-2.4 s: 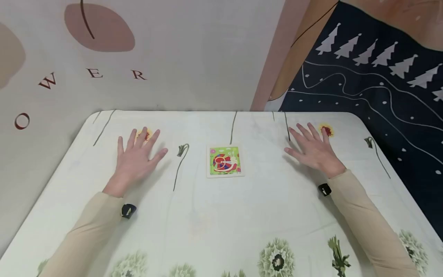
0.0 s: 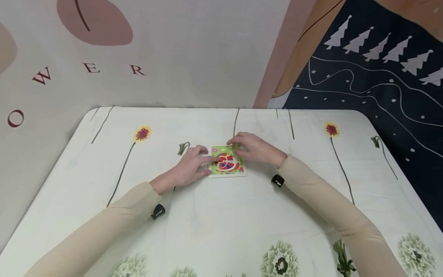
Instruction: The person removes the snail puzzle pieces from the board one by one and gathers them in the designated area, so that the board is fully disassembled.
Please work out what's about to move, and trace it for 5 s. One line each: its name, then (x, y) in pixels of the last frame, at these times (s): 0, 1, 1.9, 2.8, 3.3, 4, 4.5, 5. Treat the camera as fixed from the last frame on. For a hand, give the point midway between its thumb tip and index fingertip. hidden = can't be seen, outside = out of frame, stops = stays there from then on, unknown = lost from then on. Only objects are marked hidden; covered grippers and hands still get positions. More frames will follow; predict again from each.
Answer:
right hand: (224, 149) (209, 150) stops

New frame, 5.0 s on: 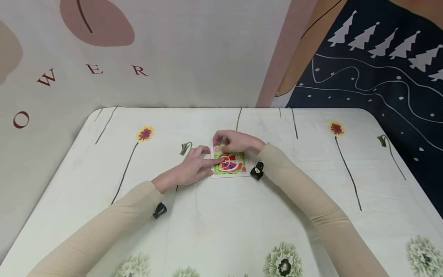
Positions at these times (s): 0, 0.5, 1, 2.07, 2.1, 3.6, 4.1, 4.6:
green puzzle piece with pink flower: (218, 150) (219, 149) (220, 149) (251, 143) (254, 143) (271, 148) stops
left hand: (210, 167) (212, 166) (213, 163) (216, 163) (216, 162) (215, 163) (216, 165) (221, 167)
right hand: (212, 149) (214, 148) (213, 145) (246, 136) (248, 136) (263, 141) (261, 138) (255, 139)

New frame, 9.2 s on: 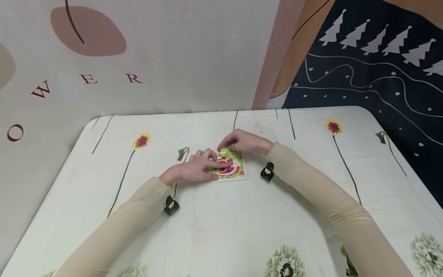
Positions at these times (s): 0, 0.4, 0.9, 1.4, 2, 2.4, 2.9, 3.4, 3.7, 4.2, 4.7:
green edge puzzle piece: (226, 153) (225, 153) (225, 153) (225, 153) (225, 153) (225, 153) (225, 153) (225, 150) (226, 151) (229, 150) (240, 148)
right hand: (217, 149) (217, 149) (216, 149) (216, 149) (216, 149) (216, 149) (217, 149) (217, 147) (217, 147) (219, 144) (230, 142)

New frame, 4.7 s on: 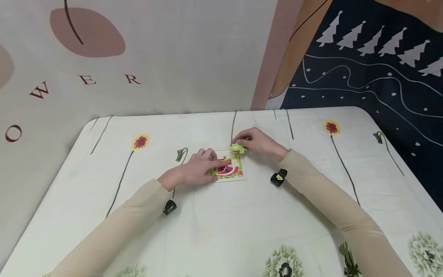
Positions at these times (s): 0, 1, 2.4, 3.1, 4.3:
green edge puzzle piece: (238, 148) (267, 142) (279, 147) stops
left hand: (218, 171) (233, 170) (232, 171) (233, 172) (224, 171)
right hand: (229, 142) (259, 137) (272, 141) (274, 142) (253, 143)

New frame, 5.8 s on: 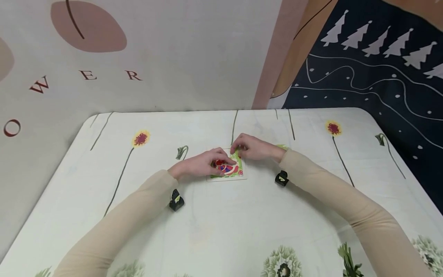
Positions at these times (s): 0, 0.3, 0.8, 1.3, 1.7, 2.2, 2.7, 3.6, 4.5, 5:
green and white corner puzzle piece: (235, 154) (235, 154) (236, 153) (237, 152) (247, 146) (261, 143) (274, 143) (292, 146) stops
right hand: (230, 154) (230, 154) (231, 153) (231, 148) (242, 141) (257, 138) (270, 140) (288, 140) stops

